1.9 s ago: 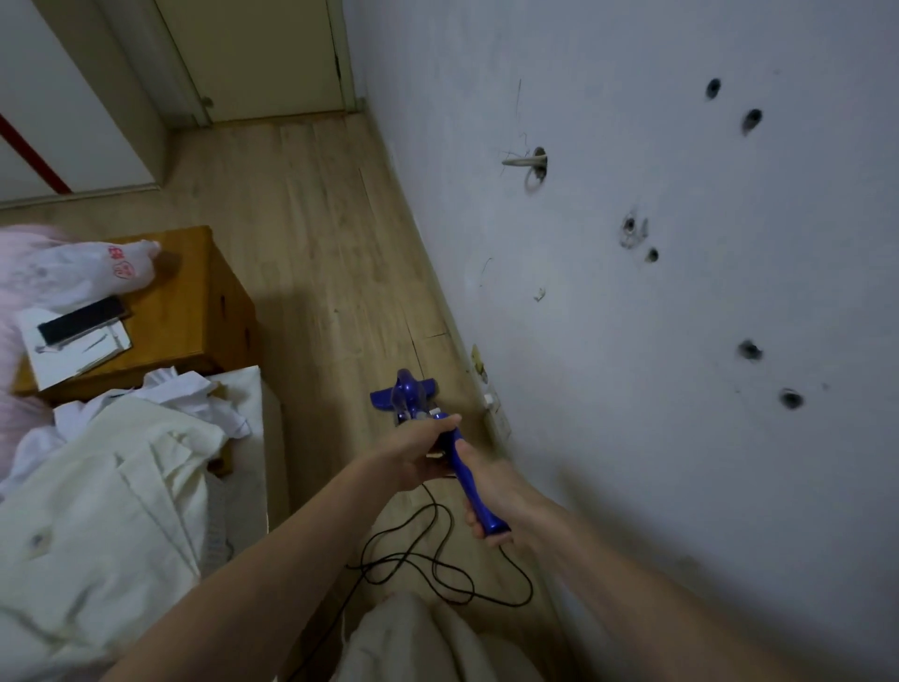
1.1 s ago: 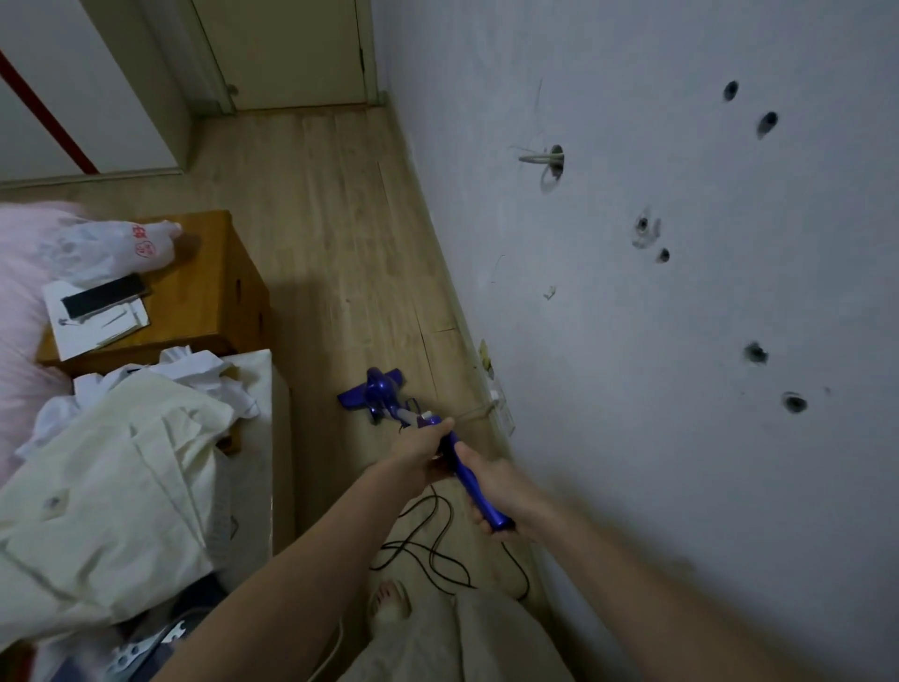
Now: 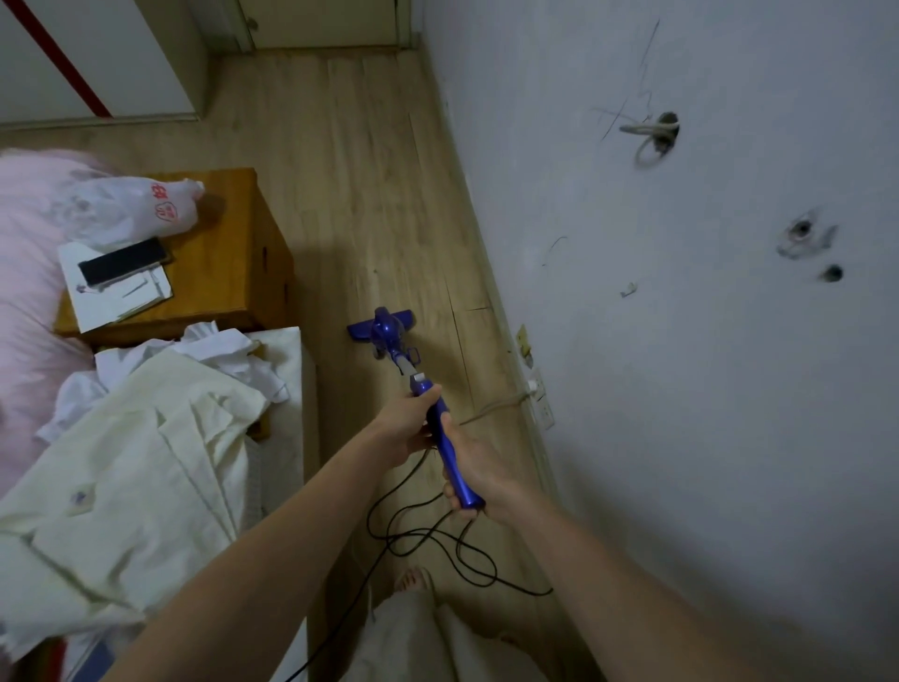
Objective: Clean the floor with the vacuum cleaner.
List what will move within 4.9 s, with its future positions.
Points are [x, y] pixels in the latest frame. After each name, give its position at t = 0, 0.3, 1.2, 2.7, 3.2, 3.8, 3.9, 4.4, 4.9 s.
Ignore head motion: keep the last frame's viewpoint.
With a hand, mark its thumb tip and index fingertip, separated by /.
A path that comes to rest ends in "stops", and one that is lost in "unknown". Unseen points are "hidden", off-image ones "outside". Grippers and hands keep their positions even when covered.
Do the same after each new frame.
blue corded stick vacuum cleaner: [417, 380] [451, 446] [476, 524] [405, 404] [527, 481] [460, 385] [451, 376] [486, 374] [568, 453]
left hand: [442, 390]/[444, 403] [478, 451]/[478, 461] [515, 529]/[497, 525] [444, 408]/[440, 414] [580, 493]/[564, 498] [491, 393]/[479, 403] [482, 385]/[476, 396] [526, 384]/[512, 386] [599, 448]/[587, 460]
right hand: [443, 414]/[439, 461] [485, 483]/[480, 537] [527, 569]/[523, 618] [444, 427]/[460, 484] [574, 519]/[580, 595] [477, 418]/[467, 457] [473, 409]/[468, 446] [527, 403]/[529, 463] [593, 469]/[583, 522]

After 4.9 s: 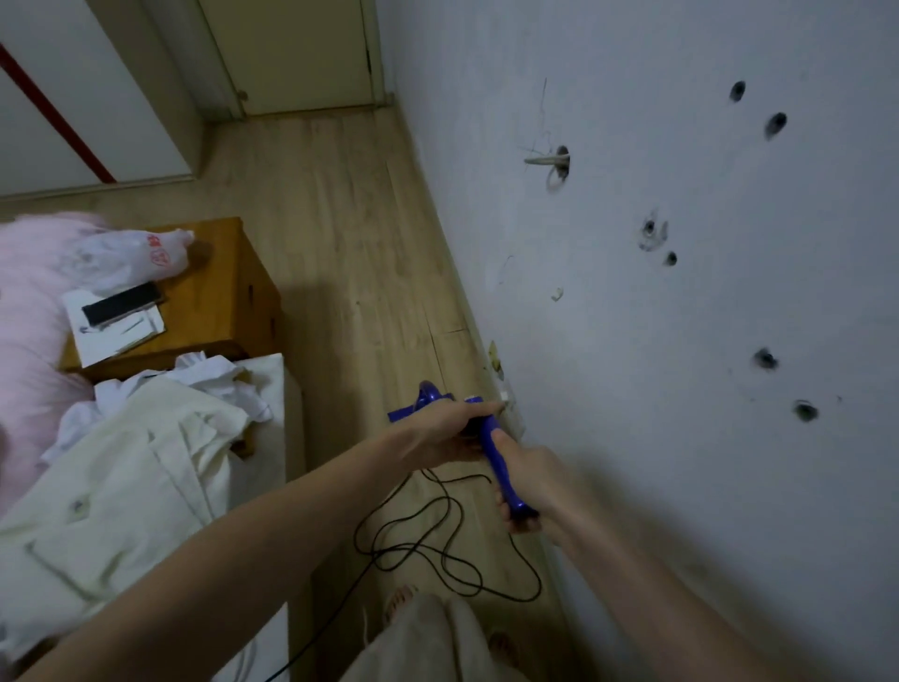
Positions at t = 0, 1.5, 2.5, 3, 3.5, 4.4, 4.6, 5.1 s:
blue corded stick vacuum cleaner: [476, 418] [392, 228] [374, 139] [372, 117] [381, 131] [411, 170] [405, 162] [377, 151]
left hand: [499, 411]/[495, 425] [410, 228]/[408, 239] [392, 153]/[393, 161] [388, 120]/[385, 125] [395, 132]/[396, 140] [420, 167]/[421, 177] [420, 171]/[418, 175] [393, 160]/[392, 160]
right hand: [494, 427]/[492, 475] [405, 235]/[406, 278] [383, 143]/[379, 167] [374, 103]/[366, 129] [384, 118]/[381, 147] [410, 150]/[414, 187] [411, 157]/[411, 188] [384, 160]/[385, 192]

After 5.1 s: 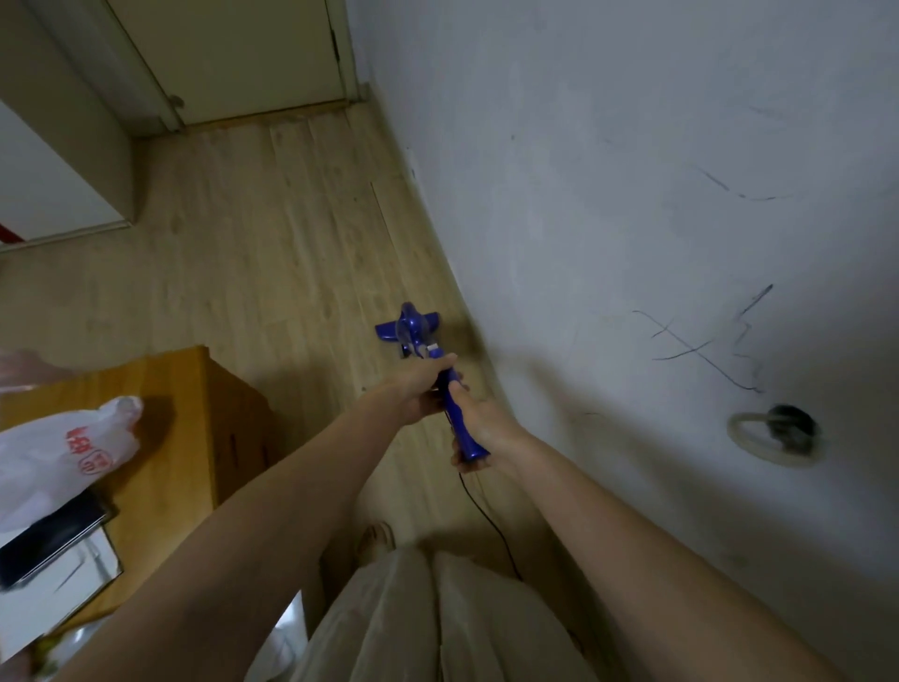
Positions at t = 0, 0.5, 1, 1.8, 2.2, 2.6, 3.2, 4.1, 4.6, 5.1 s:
blue corded stick vacuum cleaner: [431, 352] [408, 326] [422, 374] [409, 365] [373, 331] [345, 309] [349, 322] [362, 403] [267, 366] [243, 336]
left hand: [457, 362]/[459, 369] [429, 331]/[432, 343] [430, 345]/[431, 363] [432, 363]/[439, 379] [396, 332]/[401, 345] [361, 314]/[367, 327] [364, 319]/[370, 332] [364, 379]/[368, 396] [295, 366]/[301, 373] [267, 338]/[272, 346]
right hand: [451, 381]/[450, 419] [426, 347]/[426, 391] [427, 363]/[434, 408] [441, 383]/[444, 430] [394, 350]/[397, 390] [361, 330]/[366, 369] [368, 333]/[373, 375] [374, 394]/[391, 443] [302, 385]/[317, 427] [273, 354]/[291, 391]

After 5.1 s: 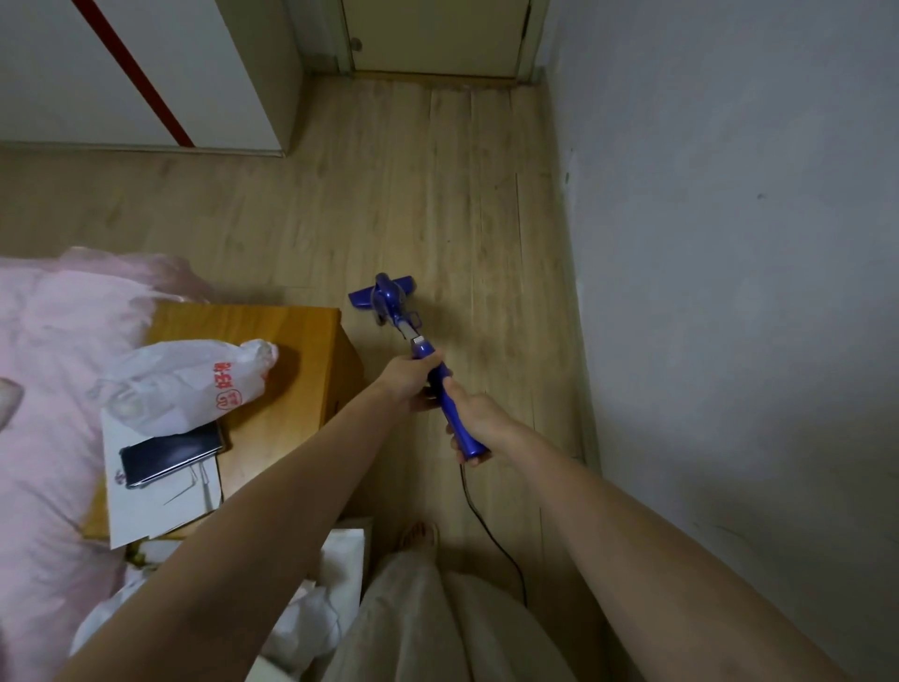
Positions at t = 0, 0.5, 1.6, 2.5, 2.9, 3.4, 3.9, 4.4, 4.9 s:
blue corded stick vacuum cleaner: [420, 346] [460, 372] [566, 512] [467, 364] [506, 348] [633, 482] [607, 481] [567, 332] [535, 289]
left hand: [444, 356]/[442, 362] [491, 373]/[486, 388] [580, 481]/[580, 505] [492, 373]/[488, 388] [541, 353]/[531, 368] [644, 457]/[630, 484] [627, 456]/[613, 476] [585, 340]/[582, 353] [550, 304]/[543, 306]
right hand: [448, 377]/[447, 416] [499, 405]/[503, 458] [586, 541]/[578, 586] [482, 407]/[480, 444] [538, 379]/[538, 432] [658, 500]/[641, 563] [625, 507]/[601, 538] [590, 368]/[566, 408] [556, 331]/[534, 362]

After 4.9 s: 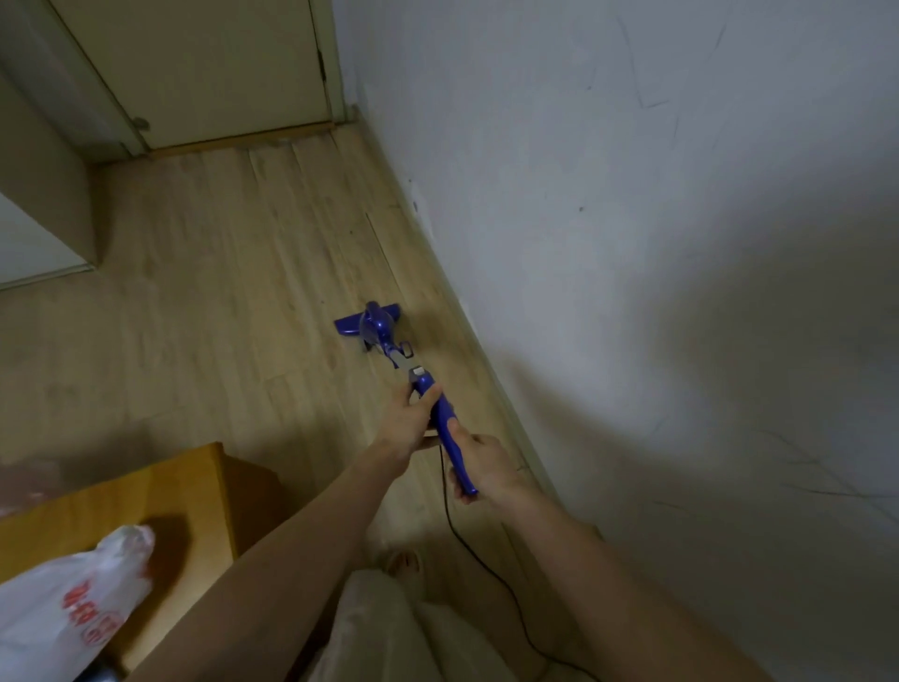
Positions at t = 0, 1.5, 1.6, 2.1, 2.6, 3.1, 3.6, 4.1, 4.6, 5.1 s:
blue corded stick vacuum cleaner: [419, 377] [380, 320] [362, 296] [334, 230] [353, 151] [373, 134] [372, 180] [384, 196] [376, 153] [356, 129]
left hand: [439, 386]/[434, 384] [405, 320]/[407, 336] [385, 298]/[390, 313] [354, 237]/[360, 251] [366, 162]/[370, 170] [386, 141]/[390, 153] [387, 184]/[390, 198] [404, 200]/[407, 217] [389, 155]/[391, 167] [366, 135]/[370, 150]
right hand: [454, 419]/[444, 456] [406, 345]/[391, 383] [383, 322]/[369, 358] [349, 251]/[339, 288] [369, 173]/[362, 200] [391, 152]/[390, 183] [391, 192]/[385, 232] [411, 197]/[404, 240] [395, 168]/[390, 202] [374, 144]/[373, 173]

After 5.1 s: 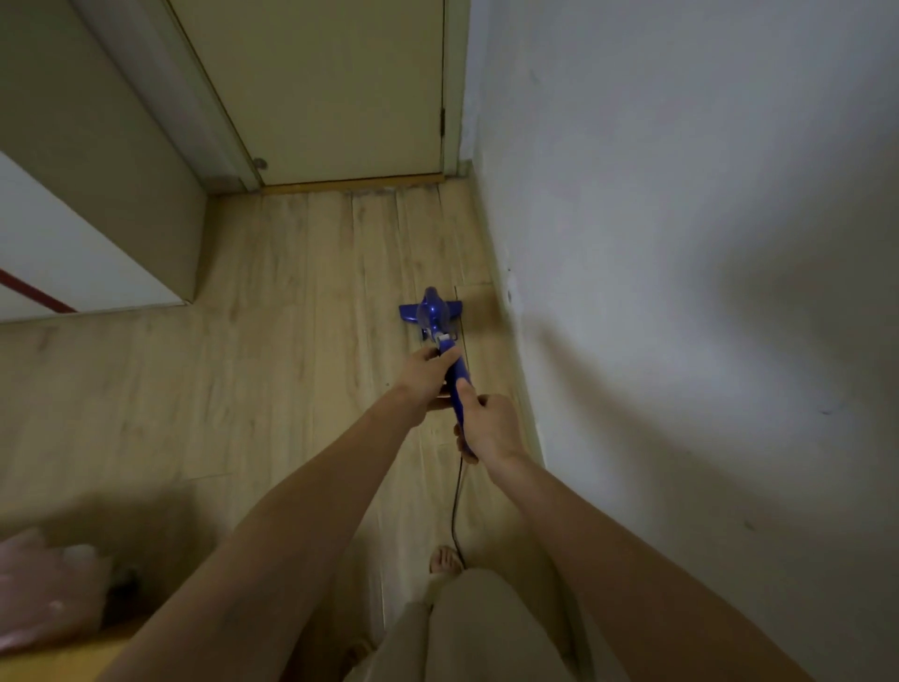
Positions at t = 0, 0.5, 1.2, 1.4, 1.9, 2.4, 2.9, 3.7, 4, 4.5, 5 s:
blue corded stick vacuum cleaner: [445, 343] [410, 448] [352, 534] [347, 490] [358, 397] [355, 420] [349, 514] [343, 475] [346, 379] [359, 341] [310, 416]
left hand: [457, 351]/[459, 359] [432, 451]/[434, 455] [384, 533]/[389, 527] [374, 492]/[382, 484] [378, 408]/[372, 399] [373, 427]/[369, 419] [379, 499]/[387, 506] [367, 489]/[365, 478] [364, 394]/[358, 385] [380, 352]/[381, 352] [344, 415]/[351, 421]
right hand: [463, 379]/[454, 413] [434, 494]/[430, 542] [377, 591]/[380, 626] [374, 542]/[374, 582] [379, 440]/[381, 468] [376, 465]/[381, 490] [378, 546]/[379, 605] [358, 532]/[365, 555] [359, 425]/[361, 449] [380, 380]/[379, 407] [320, 448]/[327, 492]

